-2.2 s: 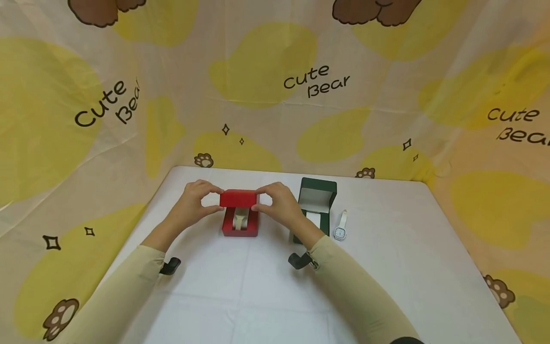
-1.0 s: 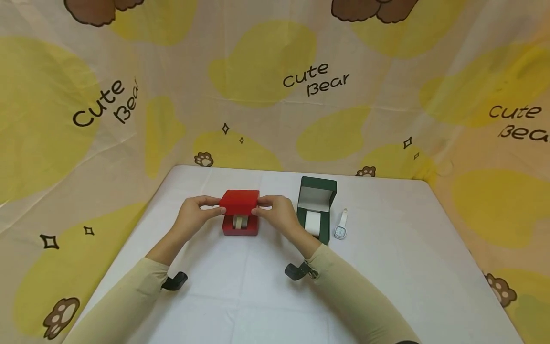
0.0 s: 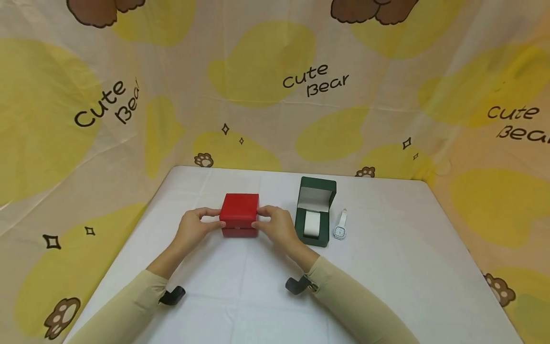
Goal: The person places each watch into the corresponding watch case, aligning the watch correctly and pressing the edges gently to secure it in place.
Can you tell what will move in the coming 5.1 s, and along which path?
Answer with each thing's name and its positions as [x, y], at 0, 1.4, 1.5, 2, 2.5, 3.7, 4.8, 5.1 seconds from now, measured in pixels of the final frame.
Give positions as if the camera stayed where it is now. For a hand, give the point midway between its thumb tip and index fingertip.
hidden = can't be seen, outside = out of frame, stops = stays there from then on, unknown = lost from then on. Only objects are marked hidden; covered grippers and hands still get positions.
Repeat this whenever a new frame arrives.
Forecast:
left hand: [218, 218] [218, 215] [218, 213] [231, 214] [256, 216] [303, 221] [309, 223] [309, 223]
right hand: [251, 217] [264, 228] [267, 227] [281, 226] [296, 225] [333, 221] [344, 228] [343, 232]

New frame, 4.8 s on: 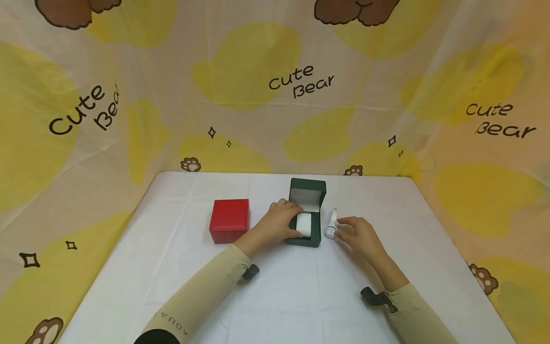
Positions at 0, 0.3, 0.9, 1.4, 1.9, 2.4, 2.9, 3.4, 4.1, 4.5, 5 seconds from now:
white wristwatch: [331, 229] [331, 230] [328, 231] [329, 230] [328, 227] [323, 227] [310, 230] [299, 228] [296, 221] [292, 213] [293, 207]
white watch cushion: [303, 225] [304, 225] [304, 223] [303, 221] [306, 220] [302, 225] [296, 230] [291, 228] [287, 226] [284, 220] [284, 215]
left hand: [300, 224] [300, 224] [301, 222] [300, 222] [301, 220] [299, 225] [293, 229] [291, 227] [286, 225] [282, 218] [281, 214]
right hand: [334, 228] [334, 231] [331, 233] [330, 233] [328, 230] [322, 231] [312, 231] [303, 230] [299, 221] [296, 222] [295, 223]

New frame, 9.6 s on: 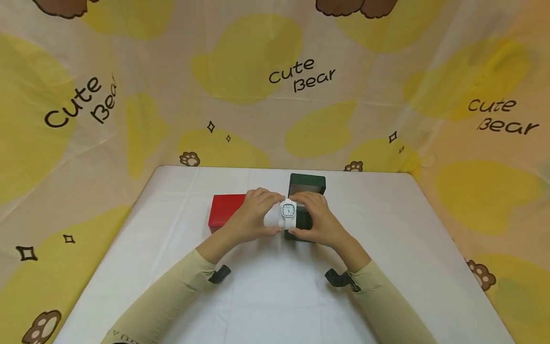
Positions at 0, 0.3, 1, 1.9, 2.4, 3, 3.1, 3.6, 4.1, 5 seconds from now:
white wristwatch: [289, 210] [289, 208] [288, 208] [291, 210] [300, 211] [306, 211] [306, 210] [306, 211] [307, 213] [305, 216]
white watch cushion: [279, 214] [279, 213] [279, 212] [288, 211] [297, 211] [304, 210] [304, 210] [304, 212] [305, 214] [304, 217]
left hand: [281, 215] [281, 213] [281, 212] [284, 210] [290, 211] [297, 210] [297, 210] [298, 212] stops
right hand: [287, 215] [287, 213] [284, 210] [294, 210] [300, 212] [308, 211] [308, 212] [308, 213] [309, 214] [307, 218]

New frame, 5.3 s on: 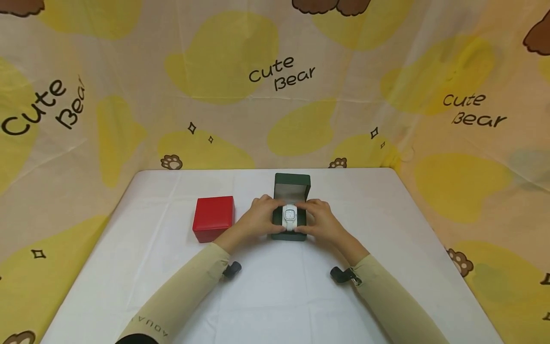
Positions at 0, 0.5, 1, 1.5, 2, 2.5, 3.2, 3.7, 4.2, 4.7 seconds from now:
left hand: [283, 217] [283, 218] [283, 217] [282, 218] [281, 217] [279, 214] [272, 205] [268, 195] [267, 183] [272, 178]
right hand: [291, 218] [292, 218] [292, 218] [292, 218] [294, 217] [300, 215] [307, 209] [310, 200] [310, 188] [307, 181]

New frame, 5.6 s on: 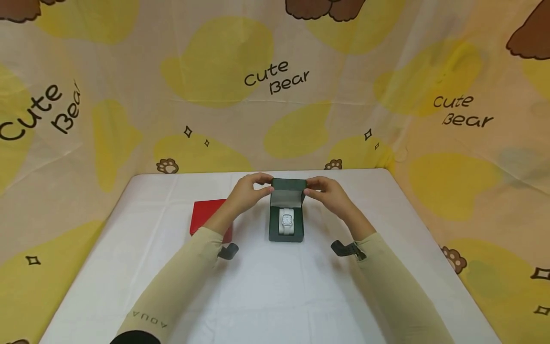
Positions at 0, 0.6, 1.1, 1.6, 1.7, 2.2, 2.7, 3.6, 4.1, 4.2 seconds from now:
left hand: [270, 184] [270, 190] [270, 195] [270, 198] [270, 199] [269, 201] [269, 205] [269, 212] [269, 217] [269, 217]
right hand: [302, 187] [301, 193] [302, 198] [302, 201] [302, 202] [301, 204] [301, 208] [301, 214] stops

